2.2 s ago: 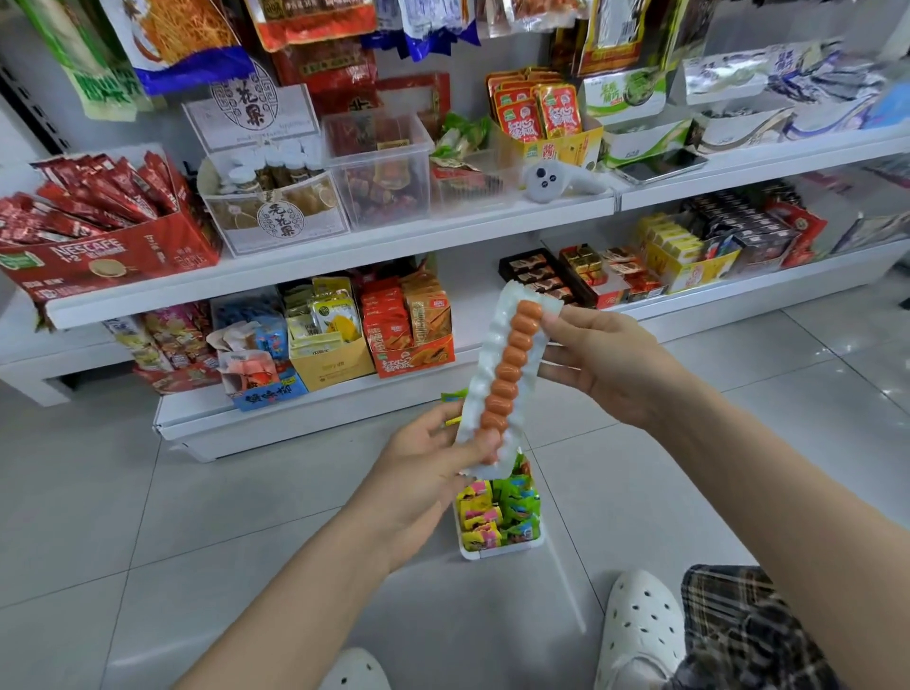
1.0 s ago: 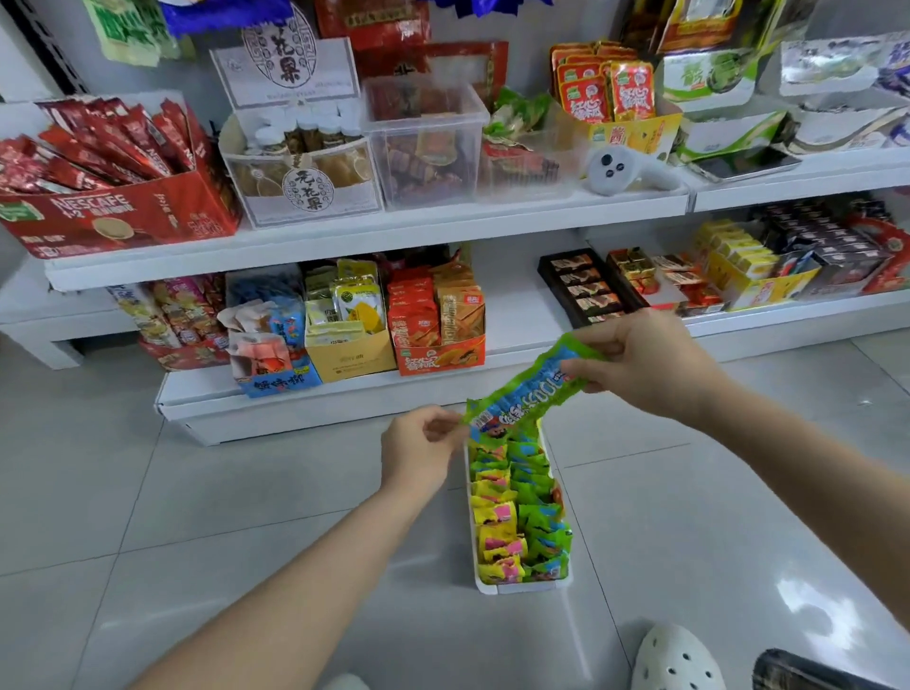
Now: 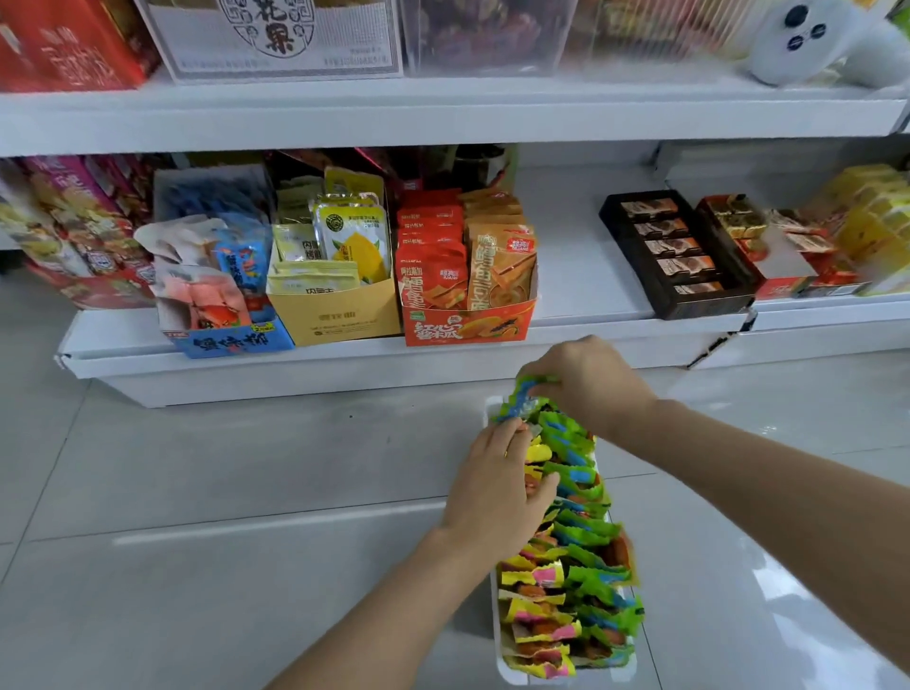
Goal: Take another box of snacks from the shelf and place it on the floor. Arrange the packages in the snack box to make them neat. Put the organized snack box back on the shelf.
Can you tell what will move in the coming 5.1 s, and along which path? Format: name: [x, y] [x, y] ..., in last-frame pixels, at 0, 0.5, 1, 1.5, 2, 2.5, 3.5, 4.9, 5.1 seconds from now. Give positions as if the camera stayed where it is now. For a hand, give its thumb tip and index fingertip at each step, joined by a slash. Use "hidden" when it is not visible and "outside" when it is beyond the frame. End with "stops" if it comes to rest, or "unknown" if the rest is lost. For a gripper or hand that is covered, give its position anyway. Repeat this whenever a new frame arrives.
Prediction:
green sausage snack packet: [523, 398] [496, 416] [514, 397] [514, 397] hidden hidden hidden hidden hidden
white basket of yellow and green snacks: [566, 538] [566, 538] [566, 538] [552, 521] [555, 503] [661, 505] [628, 250] [622, 232] [622, 232]
orange box of red and brown snack packets: [466, 273] [466, 273] [466, 273] [466, 273] [466, 273] [466, 273] [479, 270] [526, 438] [526, 511]
left hand: [555, 462]/[532, 412] [540, 474]/[529, 421] [502, 510]/[460, 479] outside/[508, 604] [563, 647]/[524, 567] [671, 682]/[623, 565] [587, 329]/[549, 303] [486, 514]/[467, 475] [490, 586]/[477, 549]
right hand: [529, 381]/[515, 372] [512, 404]/[507, 393] [681, 457]/[659, 444] outside/[610, 608] [570, 654]/[585, 596] outside/[692, 610] [629, 287]/[658, 286] [582, 495]/[579, 459] [576, 565]/[577, 529]

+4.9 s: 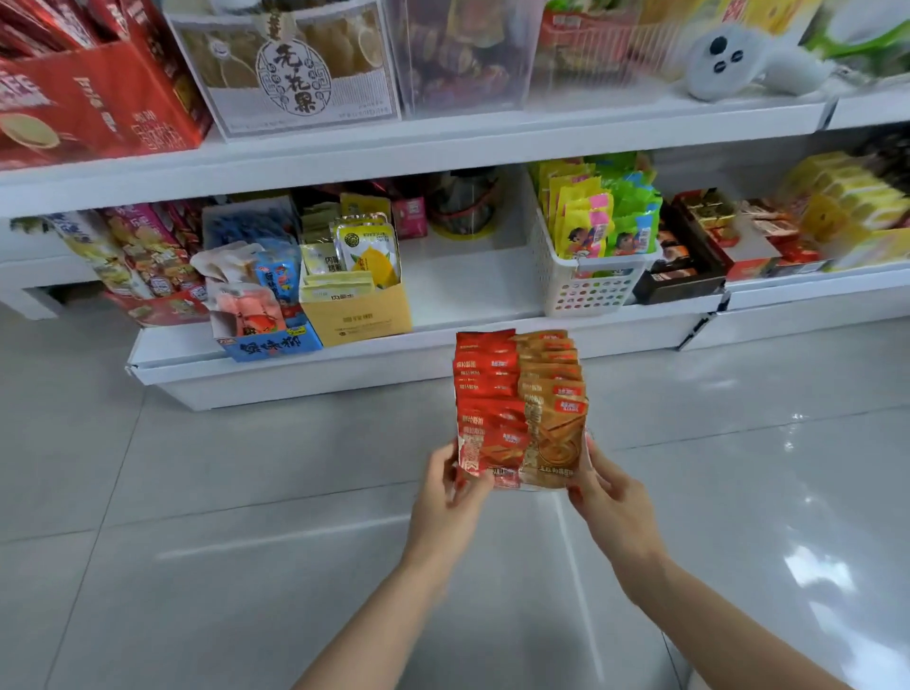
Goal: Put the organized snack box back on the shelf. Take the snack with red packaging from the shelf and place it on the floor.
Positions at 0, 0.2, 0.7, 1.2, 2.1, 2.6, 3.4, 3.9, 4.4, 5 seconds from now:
orange box of red and brown snack packets: [520, 410] [527, 475] [534, 490] [534, 500] stops
red fish tofu packet: [492, 441] [492, 441] [492, 441] [500, 532] [599, 491] [685, 498] [695, 439] [881, 487] [694, 474] [554, 542]
left hand: [493, 478]/[475, 447] [501, 543]/[488, 513] [493, 533]/[479, 503] [473, 542]/[458, 502] [553, 585]/[572, 504] [615, 673]/[628, 514] [630, 512]/[613, 476] outside/[850, 601] [586, 508]/[598, 486] [453, 549]/[470, 535]
right hand: [572, 457]/[570, 429] [575, 523]/[576, 494] [545, 544]/[556, 517] [511, 514]/[506, 497] [671, 345]/[631, 393] [739, 337]/[702, 384] [819, 302]/[702, 332] [766, 380]/[696, 363] [773, 342]/[697, 364] [576, 508]/[566, 505]

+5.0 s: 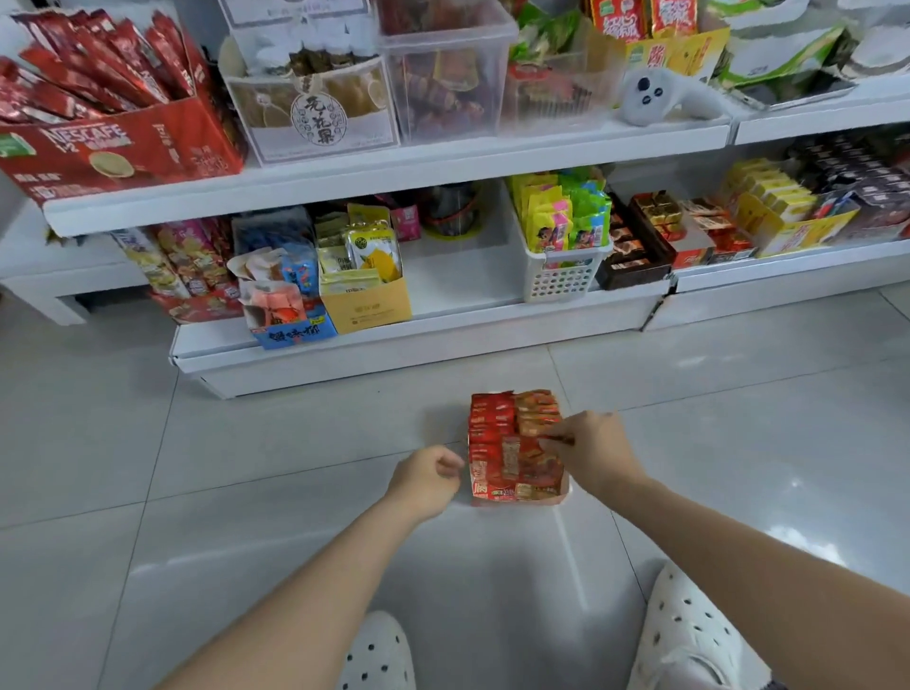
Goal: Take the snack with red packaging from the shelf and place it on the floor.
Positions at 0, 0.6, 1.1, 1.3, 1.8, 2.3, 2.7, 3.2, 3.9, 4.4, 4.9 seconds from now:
red fish tofu packet: [526, 458] [491, 485] hidden hidden hidden hidden hidden hidden hidden hidden hidden
red fish tofu packet: hidden hidden [493, 462] [518, 413] [574, 390] [560, 344] [543, 341] [541, 334] [577, 334] [604, 394] [563, 449]
left hand: [452, 478]/[464, 468] [473, 484]/[487, 471] [464, 503]/[491, 493] [471, 511]/[489, 497] [483, 385]/[498, 396] [527, 416]/[540, 390] [534, 353]/[598, 373] [498, 360]/[494, 351] [552, 375]/[547, 360] [459, 459]/[461, 434] [488, 458]/[491, 445]
right hand: [544, 439]/[537, 439] [496, 485]/[494, 479] [507, 453]/[513, 457] [537, 391]/[544, 391] [607, 327]/[606, 331] [622, 265]/[610, 281] [578, 273]/[547, 278] [621, 230]/[561, 269] [634, 227]/[574, 249] [619, 364]/[621, 357] [575, 436]/[571, 433]

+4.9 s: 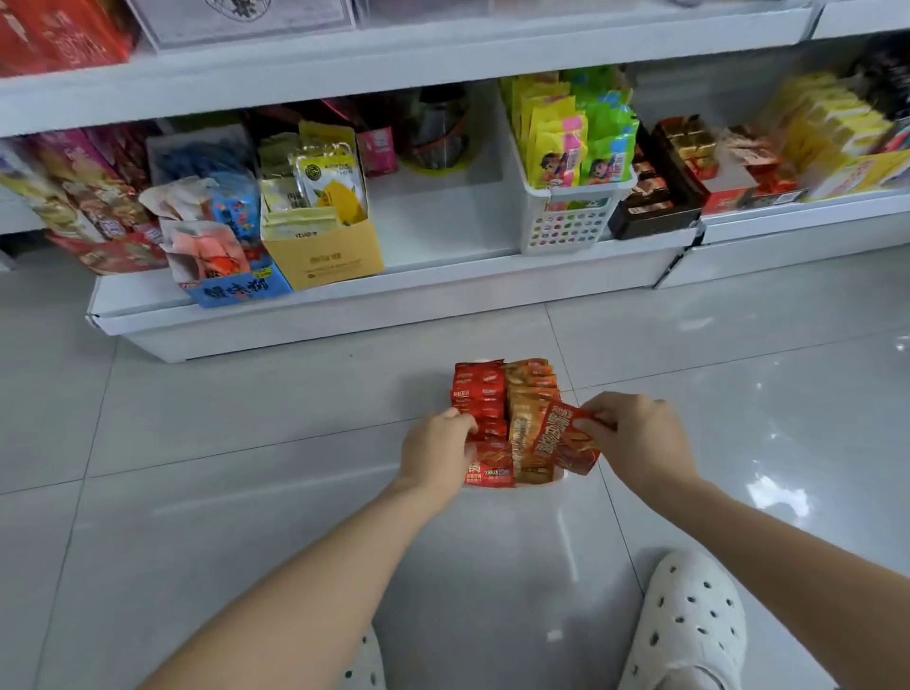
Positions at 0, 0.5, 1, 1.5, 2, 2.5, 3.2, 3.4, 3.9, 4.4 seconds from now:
red fish tofu packet: [564, 435] [512, 454] [479, 467] hidden hidden hidden hidden hidden hidden hidden
red fish tofu packet: hidden hidden hidden [480, 451] [531, 402] [575, 360] [639, 418] [646, 391] [601, 384] [617, 361]
left hand: [474, 440]/[478, 425] [477, 501]/[481, 494] [465, 484]/[452, 483] [466, 490]/[468, 482] [463, 486]/[476, 463] [518, 475]/[498, 427] [554, 542]/[573, 446] [572, 531]/[593, 423] [653, 508]/[723, 499] [547, 440]/[597, 410]
right hand: [580, 420]/[575, 417] [526, 436]/[525, 432] [492, 461]/[484, 467] [490, 450]/[496, 441] [559, 382]/[570, 387] [616, 302]/[621, 306] [742, 254]/[700, 280] [755, 225]/[716, 265] [704, 234]/[642, 250] [686, 233]/[613, 266]

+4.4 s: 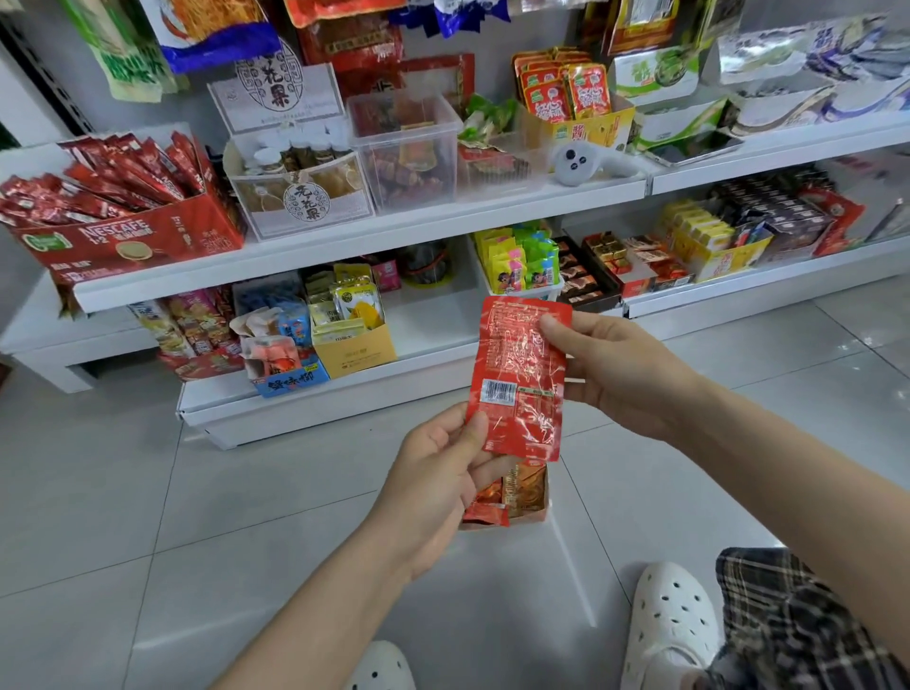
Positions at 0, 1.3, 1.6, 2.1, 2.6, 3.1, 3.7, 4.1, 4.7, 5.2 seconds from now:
red fish tofu packet: [519, 378] [516, 370] [526, 371] [523, 366] [518, 378] [539, 454] [484, 495] hidden hidden hidden
red fish tofu packet: hidden hidden hidden hidden hidden hidden hidden [480, 483] [485, 439] [526, 382]
left hand: [489, 413]/[512, 400] [462, 391]/[520, 408] [505, 429]/[518, 416] [472, 414]/[489, 399] [487, 423]/[490, 414] [465, 551]/[463, 513] [472, 514]/[473, 513] [473, 519]/[469, 519] [469, 531]/[482, 519] [517, 502]/[509, 460]
right hand: [537, 322]/[517, 338] [542, 321]/[526, 318] [546, 291]/[505, 310] [547, 313]/[527, 328] [543, 329]/[529, 336] [550, 433]/[551, 436] [500, 489]/[490, 492] [504, 488]/[496, 489] [502, 421]/[505, 422] [548, 334]/[550, 340]

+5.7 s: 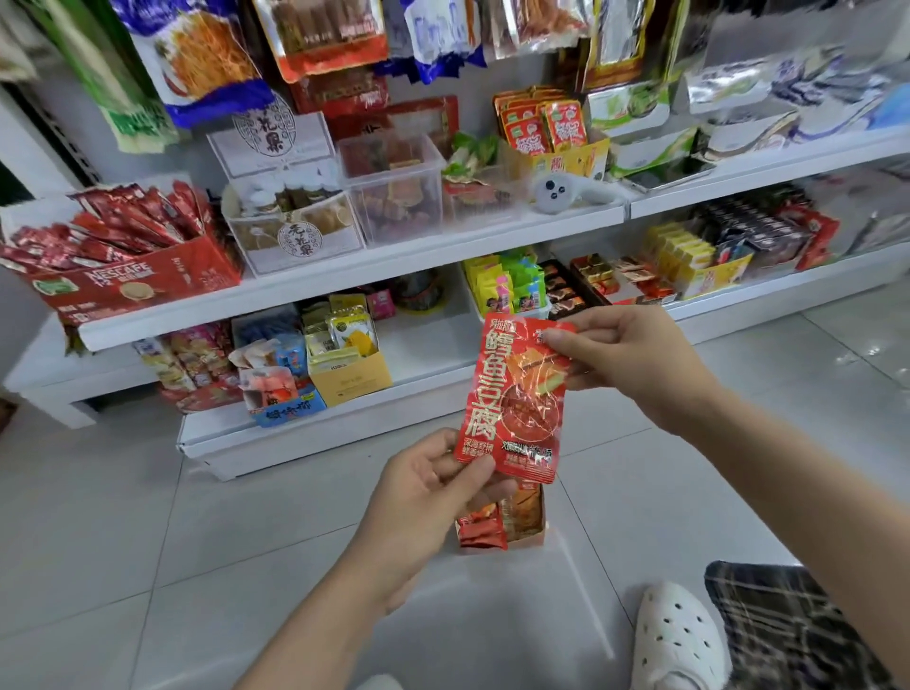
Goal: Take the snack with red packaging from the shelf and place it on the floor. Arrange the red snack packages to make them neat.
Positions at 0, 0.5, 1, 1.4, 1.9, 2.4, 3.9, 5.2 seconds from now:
red fish tofu packet: [516, 398] [523, 398] [584, 397] [536, 300] outside hidden hidden hidden
left hand: [489, 460]/[495, 440] [482, 437]/[504, 436] [524, 477]/[547, 523] [526, 308]/[535, 304] [625, 23]/[638, 34] unknown
right hand: [545, 333]/[546, 335] [544, 341]/[541, 347] [610, 306]/[605, 306] [554, 246]/[562, 258] [836, 183]/[818, 191] unknown

